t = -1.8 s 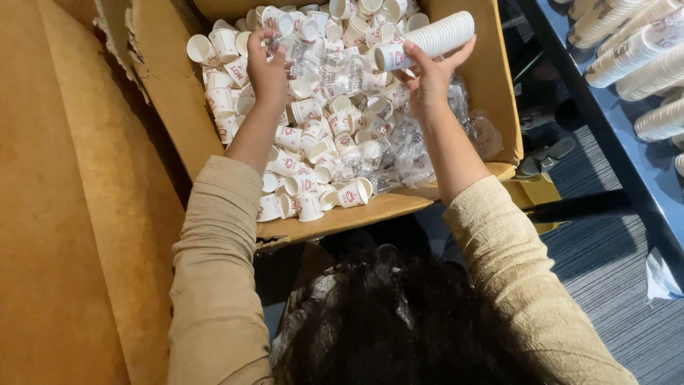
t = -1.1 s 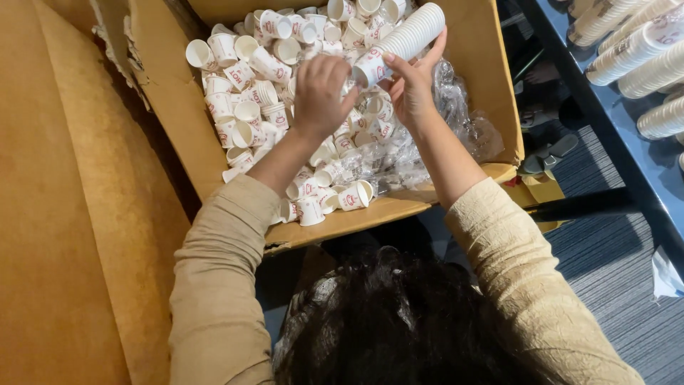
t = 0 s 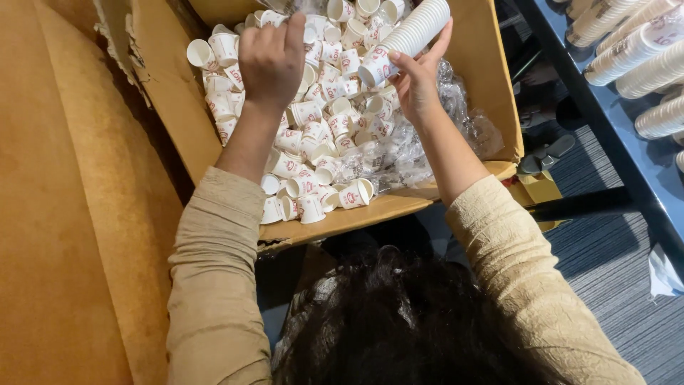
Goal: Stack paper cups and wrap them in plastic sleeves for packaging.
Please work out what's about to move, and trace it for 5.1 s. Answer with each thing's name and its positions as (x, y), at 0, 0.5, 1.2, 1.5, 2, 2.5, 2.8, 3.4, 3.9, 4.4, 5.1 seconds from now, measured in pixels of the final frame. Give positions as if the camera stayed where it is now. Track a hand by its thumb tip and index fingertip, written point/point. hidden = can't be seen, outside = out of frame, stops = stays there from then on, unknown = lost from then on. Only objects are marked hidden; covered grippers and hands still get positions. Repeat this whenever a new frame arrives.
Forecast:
stack of white paper cups: (405, 41) (403, 41) (402, 44) (408, 38) (415, 30) (436, 25) (410, 32) (380, 41) (392, 36) (365, 46) (350, 68)
clear plastic sleeve: (299, 11) (318, 27) (318, 57) (306, 36) (362, 62) (365, 51) (353, 76) (352, 84) (354, 77) (357, 60) (350, 70)
left hand: (291, 27)/(295, 14) (329, 71)/(328, 67) (340, 99)/(344, 96) (336, 61)/(330, 59) (349, 59)/(341, 62) (346, 66)/(340, 67) (348, 70)/(345, 68) (347, 60)/(339, 60) (365, 112)/(354, 61) (367, 81)/(348, 40) (360, 90)/(350, 18)
right hand: (396, 56)/(452, 22) (388, 54)/(453, 20) (387, 59)/(449, 21) (393, 55)/(459, 17) (386, 53)/(474, 11) (397, 41)/(508, 30) (397, 42)/(461, 24) (350, 81)/(426, 17) (365, 63)/(455, 1) (359, 62)/(400, 26) (347, 79)/(347, 82)

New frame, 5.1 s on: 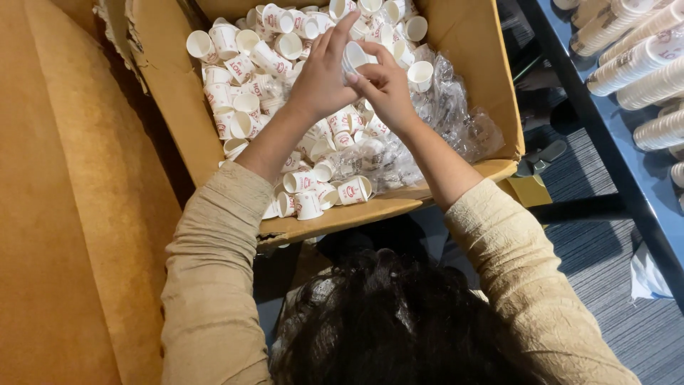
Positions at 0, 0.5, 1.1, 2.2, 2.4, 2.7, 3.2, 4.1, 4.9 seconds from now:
stack of white paper cups: (354, 64) (356, 67) (356, 77) (376, 95) (373, 93) (371, 103) (373, 107) (370, 72) outside
clear plastic sleeve: (354, 66) (353, 70) (356, 79) (376, 95) (373, 93) (371, 103) (373, 107) (370, 72) outside
left hand: (362, 87)/(356, 13) (362, 97)/(350, 60) (375, 95)/(357, 47) (366, 95)/(362, 74) (360, 90)/(357, 75) (360, 105)/(363, 81) (353, 83)/(357, 77) (366, 72)/(358, 30) (618, 175)/(672, 150)
right hand: (350, 76)/(349, 79) (356, 80)/(360, 69) (379, 56)/(380, 36) (398, 43)/(398, 27) (404, 43)/(405, 23) (374, 80)/(366, 64) (360, 108)/(367, 98) (366, 94)/(369, 49) (661, 164)/outside

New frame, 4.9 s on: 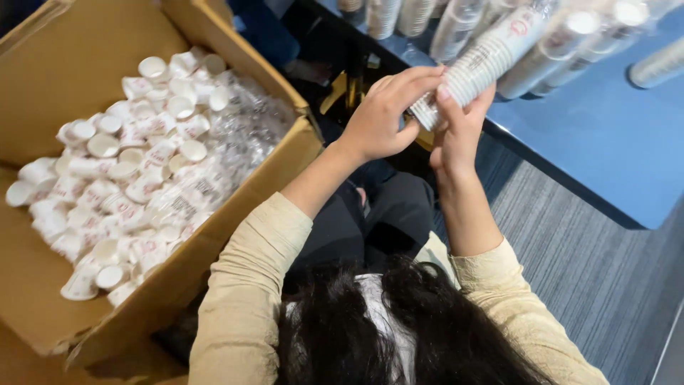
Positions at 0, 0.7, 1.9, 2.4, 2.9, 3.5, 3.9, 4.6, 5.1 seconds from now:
stack of white paper cups: (479, 64) (515, 40) hidden hidden hidden hidden hidden hidden hidden
clear plastic sleeve: (483, 60) (516, 38) hidden hidden hidden hidden hidden hidden hidden
stack of white paper cups: hidden hidden hidden hidden hidden (180, 161) (184, 166) (183, 168) (195, 158)
left hand: (421, 116)/(435, 78) (491, 87)/(494, 27) (173, 102)/(168, 92) (208, 178)/(214, 175) (165, 173)/(165, 167) (186, 176)/(185, 159) (182, 180)/(178, 167) (207, 181)/(186, 167) (212, 171)/(178, 136)
right hand: (449, 89)/(470, 63) (489, 81)/(508, 71) (182, 93)/(182, 84) (227, 153)/(215, 143) (239, 176)/(217, 150) (230, 180)/(200, 159) (230, 186)/(218, 176) (232, 157)/(222, 151) (212, 150)/(211, 151)

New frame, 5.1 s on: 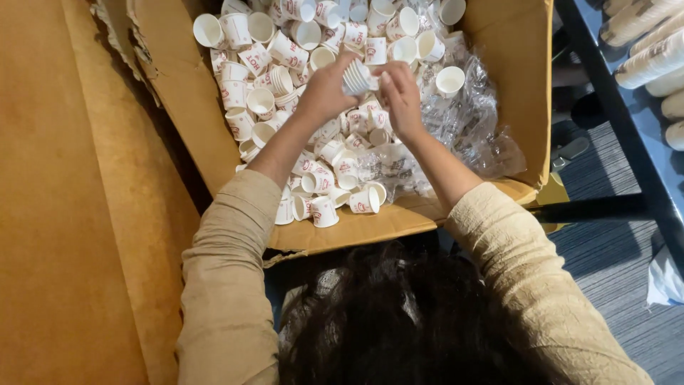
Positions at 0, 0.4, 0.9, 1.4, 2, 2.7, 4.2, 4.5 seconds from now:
stack of white paper cups: (354, 78) (343, 83) (334, 72) (361, 86) (359, 78) (336, 83) (353, 102) (357, 105)
white paper cup with red print: hidden hidden (386, 90) (387, 66) (368, 73) hidden hidden hidden
left hand: (359, 100)/(356, 47) (350, 101)/(345, 59) (334, 91)/(333, 53) (362, 107)/(370, 58) (350, 102)/(363, 48) (333, 98)/(334, 59) (371, 98)/(364, 49) (376, 108)/(370, 74)
right hand: (377, 81)/(372, 80) (370, 135)/(365, 116) (382, 103)/(393, 81) (386, 73)/(388, 56) (404, 66)/(414, 26) (357, 131)/(339, 112) (373, 75)/(368, 64) (418, 75)/(414, 49)

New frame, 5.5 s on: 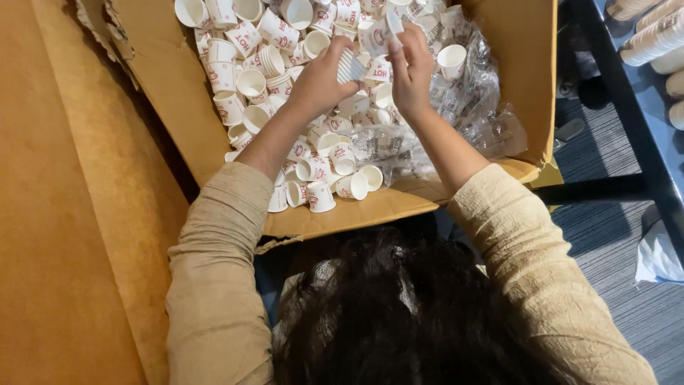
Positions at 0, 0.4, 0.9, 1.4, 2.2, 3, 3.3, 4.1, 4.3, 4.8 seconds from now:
stack of white paper cups: (346, 71) (343, 72) (316, 61) (343, 68) (355, 68) (356, 73) (344, 69) (358, 96) (355, 77) (341, 78)
white paper cup with red print: hidden hidden (337, 95) (360, 57) hidden hidden hidden hidden hidden hidden
left hand: (362, 82)/(348, 45) (352, 90)/(358, 37) (337, 51)/(329, 27) (347, 86)/(358, 35) (353, 98)/(369, 31) (356, 97)/(368, 37) (341, 93)/(356, 37) (343, 115)/(380, 69) (351, 108)/(366, 51) (351, 98)/(353, 37)
right hand: (392, 40)/(387, 43) (359, 64)/(346, 57) (344, 111)/(340, 100) (369, 55)/(356, 61) (390, 46)/(381, 41) (379, 43)/(359, 29) (393, 94)/(387, 88) (383, 87)/(371, 77) (381, 68)/(371, 53) (389, 42)/(400, 11)

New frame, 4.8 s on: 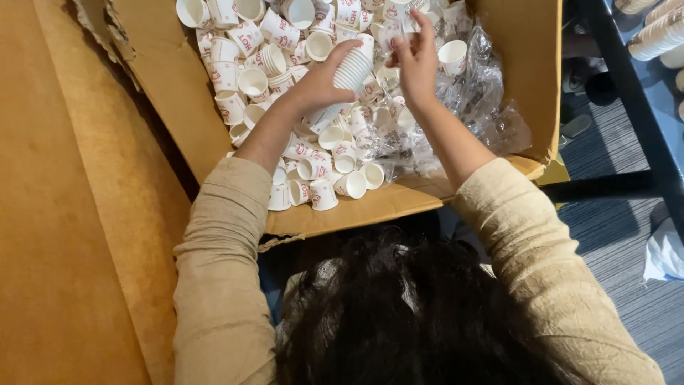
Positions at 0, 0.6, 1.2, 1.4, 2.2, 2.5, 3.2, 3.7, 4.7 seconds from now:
stack of white paper cups: (344, 81) (346, 75) (346, 68) (345, 62) (355, 58) (419, 23) (433, 20) (438, 14) outside
white paper cup with red print: hidden hidden (364, 41) (377, 27) hidden hidden hidden hidden hidden
clear plastic sleeve: hidden hidden hidden hidden hidden hidden (381, 124) (352, 39) (378, 64)
left hand: (354, 101)/(356, 40) (360, 92)/(356, 31) (340, 94)/(348, 39) (345, 91)/(351, 31) (332, 36)/(337, 22) (351, 86)/(354, 64) (362, 115)/(361, 111) (337, 31)/(348, 12) (351, 40)/(361, 36)
right hand: (392, 45)/(403, 14) (378, 50)/(372, 38) (379, 78)/(369, 54) (390, 48)/(389, 29) (337, 104)/(386, 15) (394, 44)/outside (413, 35)/(488, 2) (415, 28)/outside (420, 24)/outside

